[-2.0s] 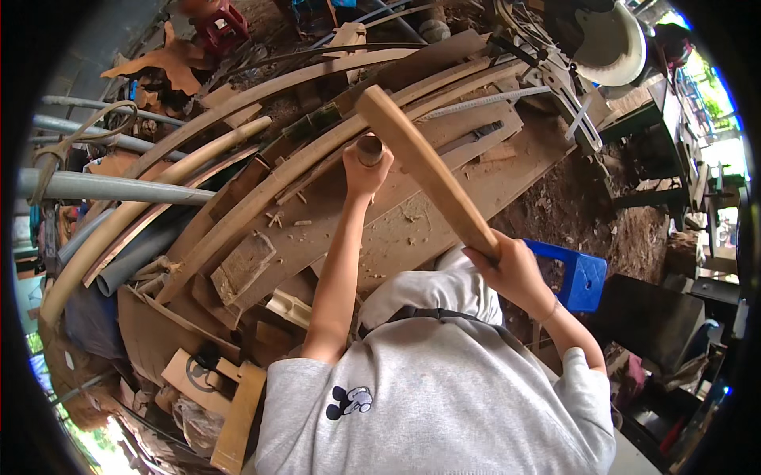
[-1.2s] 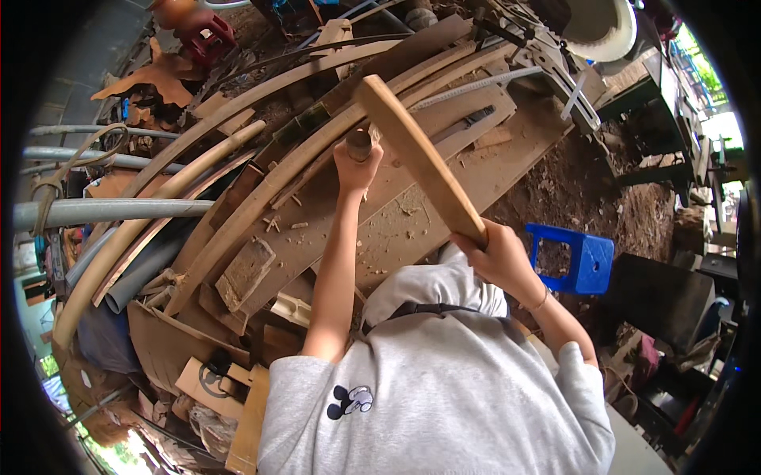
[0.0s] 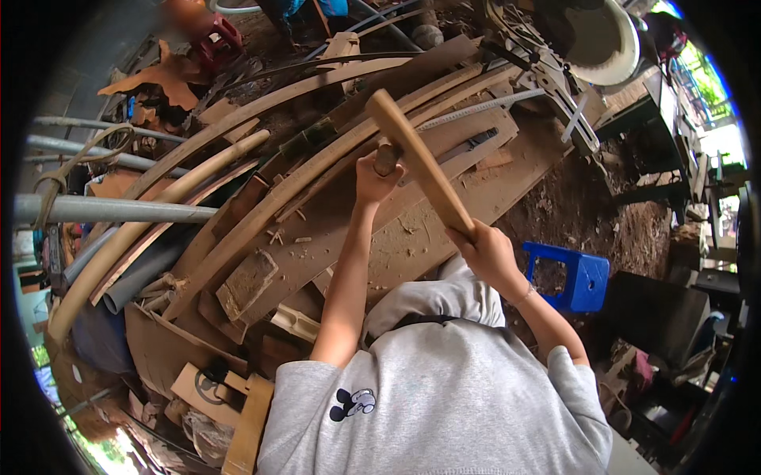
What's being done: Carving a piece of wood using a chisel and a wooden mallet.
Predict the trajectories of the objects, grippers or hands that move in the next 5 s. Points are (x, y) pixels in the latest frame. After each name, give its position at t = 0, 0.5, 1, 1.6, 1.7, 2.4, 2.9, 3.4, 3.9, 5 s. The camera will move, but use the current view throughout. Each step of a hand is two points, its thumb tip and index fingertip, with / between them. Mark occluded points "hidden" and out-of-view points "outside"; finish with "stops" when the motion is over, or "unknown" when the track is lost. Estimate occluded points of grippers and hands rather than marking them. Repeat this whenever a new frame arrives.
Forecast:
wooden-handled chisel: (385, 160) (385, 167) (358, 179) (333, 206) (332, 211) (325, 232) (291, 264) (341, 268) (348, 292) (218, 286)
long wooden mallet stick: (422, 164) (428, 169) (483, 132) (437, 147) (411, 195) (371, 207) (371, 216) stops
small carved wood block: (382, 161) (382, 161) (382, 161) (366, 196) (367, 198) (361, 209) (359, 230) stops
left hand: (398, 165)/(391, 168) (397, 163)/(390, 168) (372, 174)/(369, 183) (316, 181)/(321, 197) (308, 188)/(319, 203) (302, 215)/(313, 228) (291, 243)/(294, 258) (345, 269)/(340, 260) (353, 290)/(349, 286) (214, 257)/(197, 253)
right hand: (454, 233)/(466, 237) (466, 261)/(467, 254) (475, 243)/(479, 239) (447, 222)/(456, 226) (428, 250)/(441, 253) (406, 247)/(413, 241) (405, 252)/(413, 243) stops

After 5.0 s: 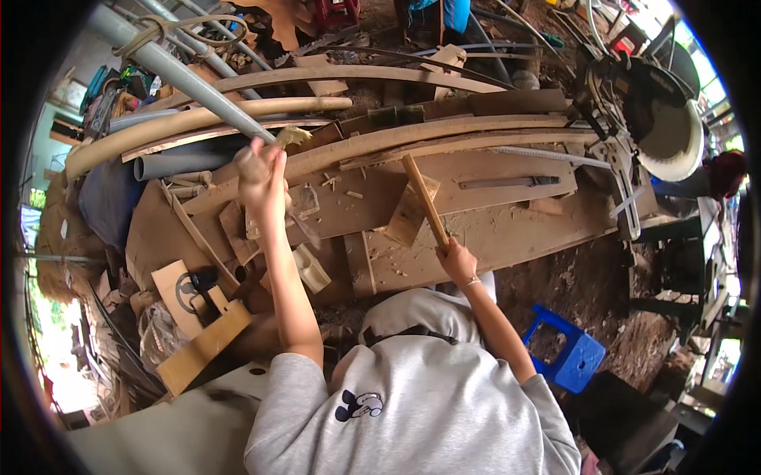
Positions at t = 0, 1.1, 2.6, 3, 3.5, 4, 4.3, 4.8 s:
wooden-handled chisel: (268, 184) (374, 194) (437, 224) (421, 232) (421, 220) (415, 219) (384, 195) (356, 128)
long wooden mallet stick: (427, 204) (533, 249) (528, 244) (534, 252) (525, 254) (519, 250) (516, 249) (517, 241)
small carved wood block: (411, 211) (429, 198) (430, 188) (424, 189) (418, 181) (418, 180) (426, 177) (426, 177)
left hand: (281, 155)/(265, 146) (383, 198)/(389, 195) (441, 226)/(461, 214) (433, 230)/(439, 225) (428, 221)/(437, 215) (423, 224)/(441, 201) (407, 184)/(402, 169) (365, 103)/(367, 117)
right hand: (436, 249)/(448, 250) (518, 278)/(515, 290) (514, 265)/(509, 278) (534, 257)/(523, 265) (530, 244)/(517, 246) (525, 237)/(513, 240) (522, 236)/(511, 238) (523, 228)/(517, 230)

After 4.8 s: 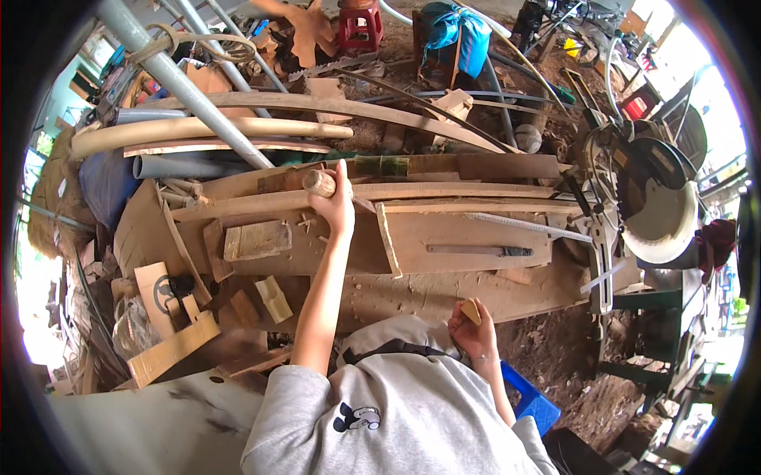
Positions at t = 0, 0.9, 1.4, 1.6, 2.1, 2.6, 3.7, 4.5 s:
wooden-handled chisel: (327, 188) (350, 191) (355, 191) (360, 187) (369, 186) (370, 182) (390, 179) (379, 180)
long wooden mallet stick: (471, 311) (465, 300) (464, 298) (466, 298) (466, 299) (511, 293) (567, 147) (541, 208)
left hand: (339, 164)/(340, 178) (363, 175)/(361, 185) (367, 176)/(365, 185) (374, 173)/(371, 183) (386, 172)/(381, 184) (387, 169)/(381, 181) (400, 168)/(395, 178) (400, 179)/(392, 183)
right hand: (479, 300)/(473, 301) (475, 288)/(465, 291) (472, 287)/(463, 290) (473, 287)/(464, 290) (472, 286)/(462, 289) (520, 296)/(499, 289) (498, 277)/(495, 254) (507, 273)/(520, 244)

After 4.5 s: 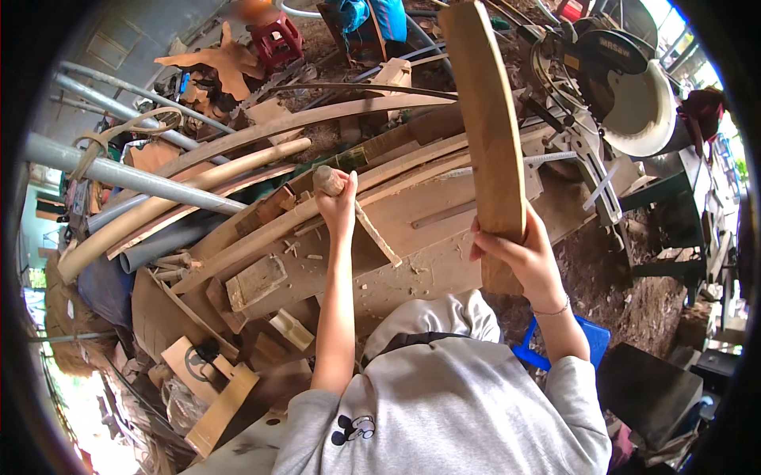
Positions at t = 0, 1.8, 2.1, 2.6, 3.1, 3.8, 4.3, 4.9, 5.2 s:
long wooden mallet stick: (492, 148) (391, 199) (518, 145) (502, 245) (477, 227) (392, 152) (428, 98) (458, 161) (430, 165)
left hand: (351, 174)/(346, 181) (346, 157)/(346, 172) (344, 160)/(344, 174) (339, 171)/(338, 184) (352, 164)/(352, 178) (357, 162)/(356, 178) (354, 161)/(353, 176) (352, 157)/(352, 172) (356, 162)/(355, 177)
right hand: (481, 232)/(486, 195) (435, 228)/(436, 208) (507, 214)/(506, 209) (506, 285)/(509, 291) (490, 268)/(495, 270) (463, 206)/(463, 188) (454, 158)/(482, 134) (452, 207)/(465, 174) (461, 189)/(466, 164)

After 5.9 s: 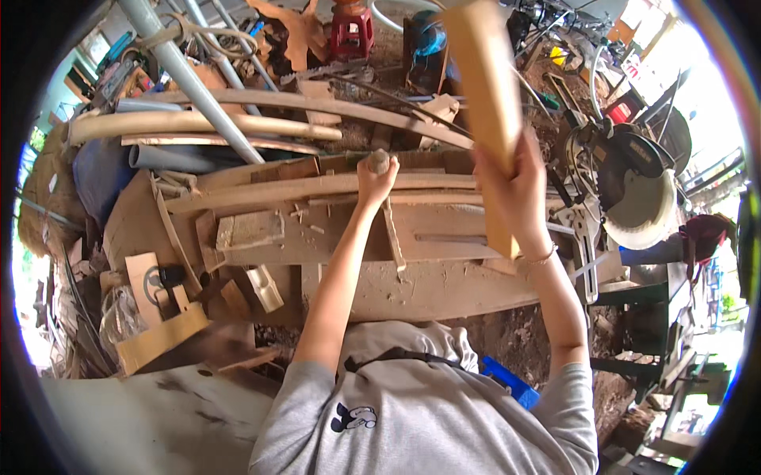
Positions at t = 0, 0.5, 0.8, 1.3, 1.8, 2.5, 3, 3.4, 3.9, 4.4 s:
wooden-handled chisel: (378, 165) (389, 166) (347, 187) (370, 231) (369, 221) (378, 224) (376, 216) (380, 219) (378, 213) (384, 167)
long wooden mallet stick: (493, 125) (504, 123) (508, 175) (459, 265) (447, 300) (439, 312) (435, 312) (441, 321) stops
small carved wood block: (392, 234) (392, 234) (392, 234) (385, 240) (376, 231) (380, 240) (377, 234) (381, 233) (385, 231) (388, 228)
left hand: (393, 157)/(389, 168) (402, 163)/(397, 169) (361, 174)/(357, 185) (385, 243)/(363, 233) (376, 229)/(361, 214) (384, 234)/(378, 228) (382, 224)/(377, 217) (387, 225)/(380, 210) (384, 214)/(378, 209) (407, 167)/(394, 177)
right hand: (477, 152)/(492, 151) (472, 153)/(489, 147) (495, 183)/(506, 192) (467, 292)/(475, 278) (457, 313)/(454, 292) (441, 319)/(438, 302) (437, 322)/(438, 305) (440, 330)/(443, 312) stops

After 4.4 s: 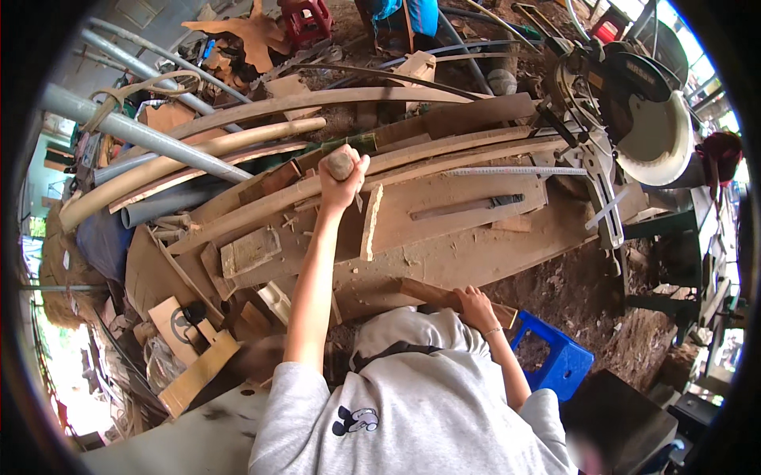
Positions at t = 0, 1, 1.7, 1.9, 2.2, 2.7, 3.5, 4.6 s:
wooden-handled chisel: (341, 166) (352, 168) (353, 169) (354, 169) (356, 169) (356, 170) (357, 171) hidden
left hand: (367, 158)/(355, 173) (377, 157)/(365, 170) (379, 159)/(367, 170) stops

